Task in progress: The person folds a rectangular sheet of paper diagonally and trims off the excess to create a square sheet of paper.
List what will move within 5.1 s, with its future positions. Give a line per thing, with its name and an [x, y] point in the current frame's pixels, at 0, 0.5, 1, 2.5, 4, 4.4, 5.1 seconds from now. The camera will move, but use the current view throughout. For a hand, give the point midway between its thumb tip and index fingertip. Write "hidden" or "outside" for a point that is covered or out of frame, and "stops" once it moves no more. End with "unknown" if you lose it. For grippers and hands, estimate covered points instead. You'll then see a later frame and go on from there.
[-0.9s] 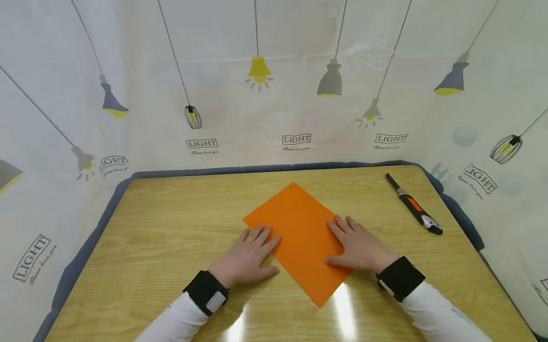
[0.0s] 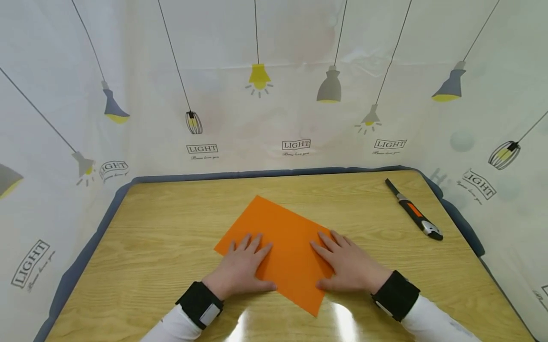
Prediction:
orange sheet of paper: [283, 251] [282, 249] [281, 248] [281, 241] [267, 226] stops
left hand: [276, 258] [278, 262] [287, 267] [276, 259] [275, 223] [284, 233] [283, 234]
right hand: [311, 257] [306, 274] [304, 276] [316, 251] [321, 226] [318, 225] [318, 231]

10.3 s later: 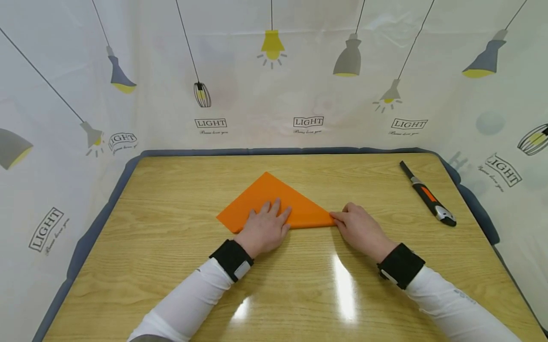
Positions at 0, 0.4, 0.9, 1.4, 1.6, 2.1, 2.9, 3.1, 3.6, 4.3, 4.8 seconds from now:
right hand: [330, 216] [330, 216] [336, 211] [338, 211] [336, 213] [335, 213] [334, 210] [329, 208] [290, 231] stops

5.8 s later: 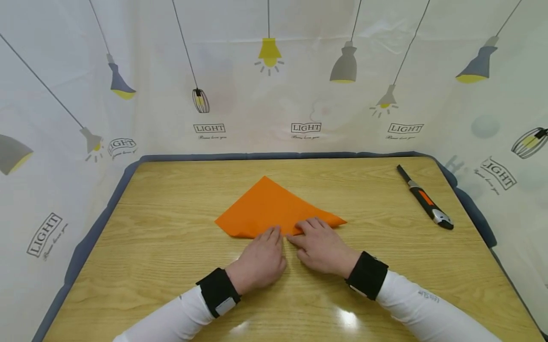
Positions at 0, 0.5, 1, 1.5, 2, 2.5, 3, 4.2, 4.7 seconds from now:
orange sheet of paper: [272, 213] [272, 213] [272, 213] [272, 213] [272, 213] [272, 213] [273, 213] [307, 216] [307, 218]
right hand: [292, 238] [291, 239] [292, 238] [297, 237] [314, 234] [343, 232] [360, 224] [321, 220] [321, 215]

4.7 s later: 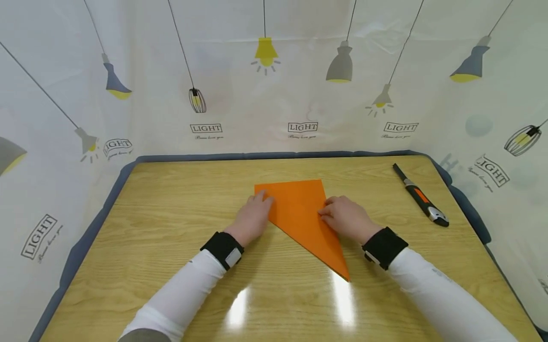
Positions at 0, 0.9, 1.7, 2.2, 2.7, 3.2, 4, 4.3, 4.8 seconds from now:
orange sheet of paper: [305, 217] [306, 214] [305, 203] [303, 184] [304, 185] [305, 188] [307, 198] [310, 203] [316, 215]
left hand: [270, 204] [262, 194] [262, 188] [265, 181] [264, 184] [264, 185] [260, 195] stops
right hand: [319, 214] [323, 193] [319, 191] [320, 177] [320, 177] [322, 178] [329, 185] [330, 185] [331, 181]

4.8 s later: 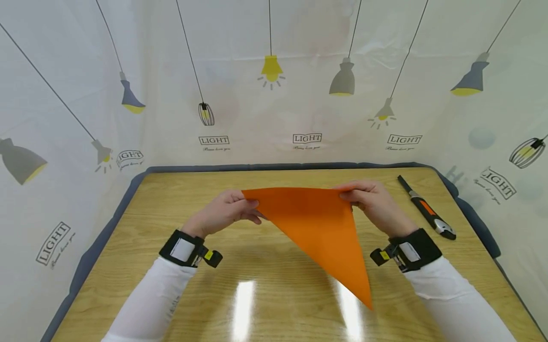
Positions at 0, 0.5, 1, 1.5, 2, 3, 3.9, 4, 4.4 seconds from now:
orange sheet of paper: [320, 224] [323, 229] [310, 224] [306, 218] [306, 219] [302, 220] [289, 221] stops
left hand: [267, 202] [261, 203] [265, 198] [267, 190] [265, 196] [269, 201] [293, 203] [294, 204] [290, 201]
right hand: [335, 190] [338, 192] [329, 197] [324, 190] [325, 197] [319, 199] [306, 198] [307, 198] [302, 202]

